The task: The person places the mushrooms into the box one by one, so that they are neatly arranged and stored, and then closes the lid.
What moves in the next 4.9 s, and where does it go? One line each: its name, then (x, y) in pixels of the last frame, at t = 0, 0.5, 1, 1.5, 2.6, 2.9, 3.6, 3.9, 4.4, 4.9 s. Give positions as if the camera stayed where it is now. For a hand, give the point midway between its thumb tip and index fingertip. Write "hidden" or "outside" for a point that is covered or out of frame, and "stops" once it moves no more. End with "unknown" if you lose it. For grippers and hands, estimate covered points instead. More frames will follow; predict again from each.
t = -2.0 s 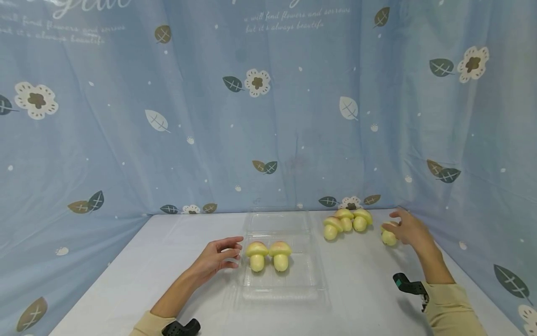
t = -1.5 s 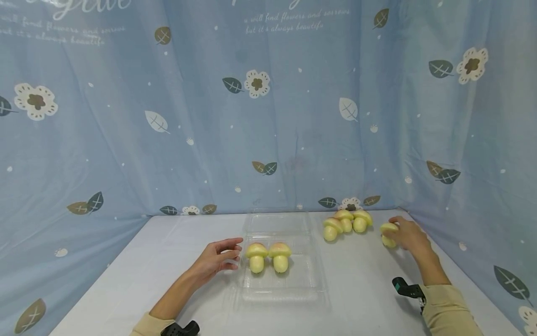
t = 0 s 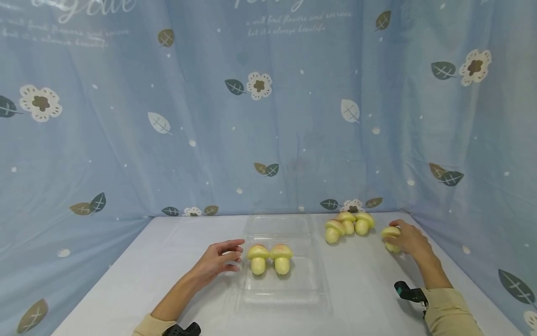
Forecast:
pale yellow toy mushroom: (392, 239) (392, 239) (393, 240) (392, 237) (385, 226) (381, 223) (367, 221) (362, 222) (347, 225) (337, 229)
right hand: (391, 232) (392, 232) (392, 232) (391, 229) (382, 218) (376, 215) (362, 213) (357, 214) (344, 219) (332, 223)

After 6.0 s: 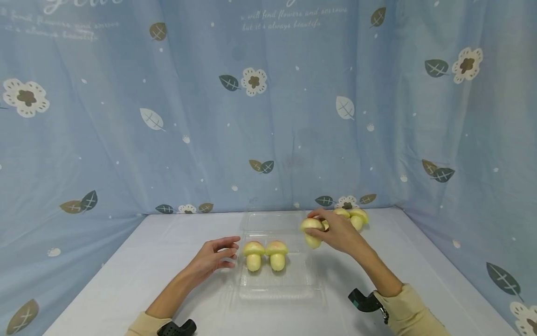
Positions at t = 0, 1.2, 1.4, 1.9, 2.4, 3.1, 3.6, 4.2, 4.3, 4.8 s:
pale yellow toy mushroom: (312, 232) (300, 246) (299, 247) (298, 248) (298, 249) (296, 254) stops
right hand: (306, 226) (292, 242) (291, 243) (290, 244) (291, 245) (294, 250) (295, 246) (297, 237) (298, 234) (310, 224)

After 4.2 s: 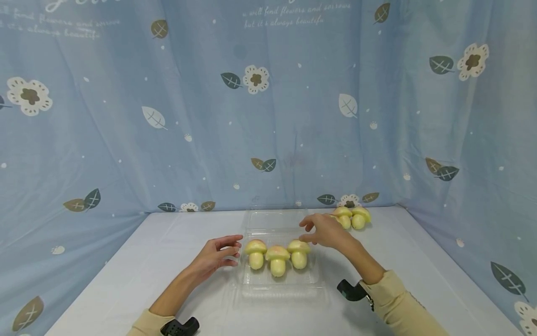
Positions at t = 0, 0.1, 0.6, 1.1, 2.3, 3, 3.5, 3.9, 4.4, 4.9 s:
right hand: (299, 236) (300, 233) (313, 223) (329, 214) (358, 207) (359, 214) (361, 215) (361, 215) (362, 213) (359, 206)

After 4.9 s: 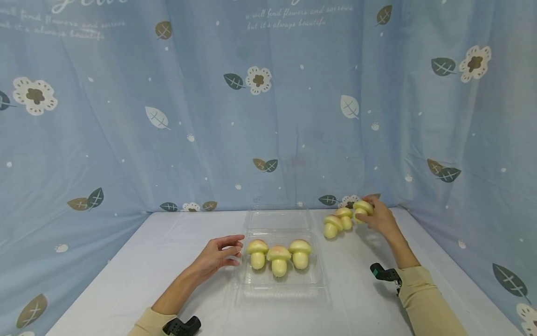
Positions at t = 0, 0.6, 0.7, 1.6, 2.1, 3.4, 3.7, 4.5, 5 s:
yellow toy mushroom with red-tipped cap: (362, 211) (351, 204) (349, 203) (328, 208) (313, 215) (271, 248) (261, 258) (253, 269) (253, 273)
right hand: (360, 207) (349, 201) (347, 201) (326, 205) (310, 213) (265, 248) (254, 259) (246, 270) (249, 271)

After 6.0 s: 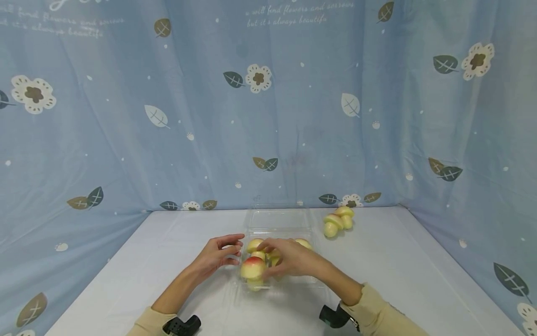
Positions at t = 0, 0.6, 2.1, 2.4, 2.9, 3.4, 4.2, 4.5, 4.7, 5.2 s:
right hand: (258, 266) (279, 242) (326, 216) (329, 217) (330, 219) (329, 224) (329, 227) (329, 227) stops

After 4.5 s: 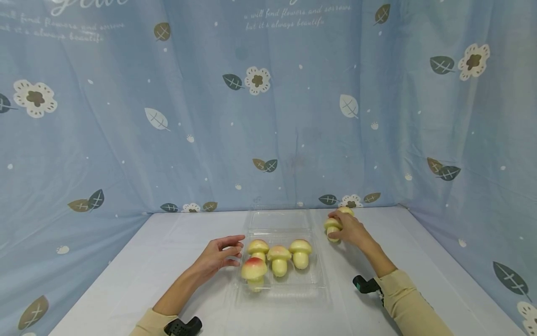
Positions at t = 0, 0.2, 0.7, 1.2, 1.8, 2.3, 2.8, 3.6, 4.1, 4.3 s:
pale yellow toy mushroom: (333, 230) (333, 229) (332, 226) (326, 220) (316, 217) (310, 220) (301, 232) (283, 261) (279, 266) (279, 266)
right hand: (329, 227) (329, 227) (327, 223) (322, 219) (312, 218) (304, 221) (295, 232) (277, 262) (273, 268) (273, 268)

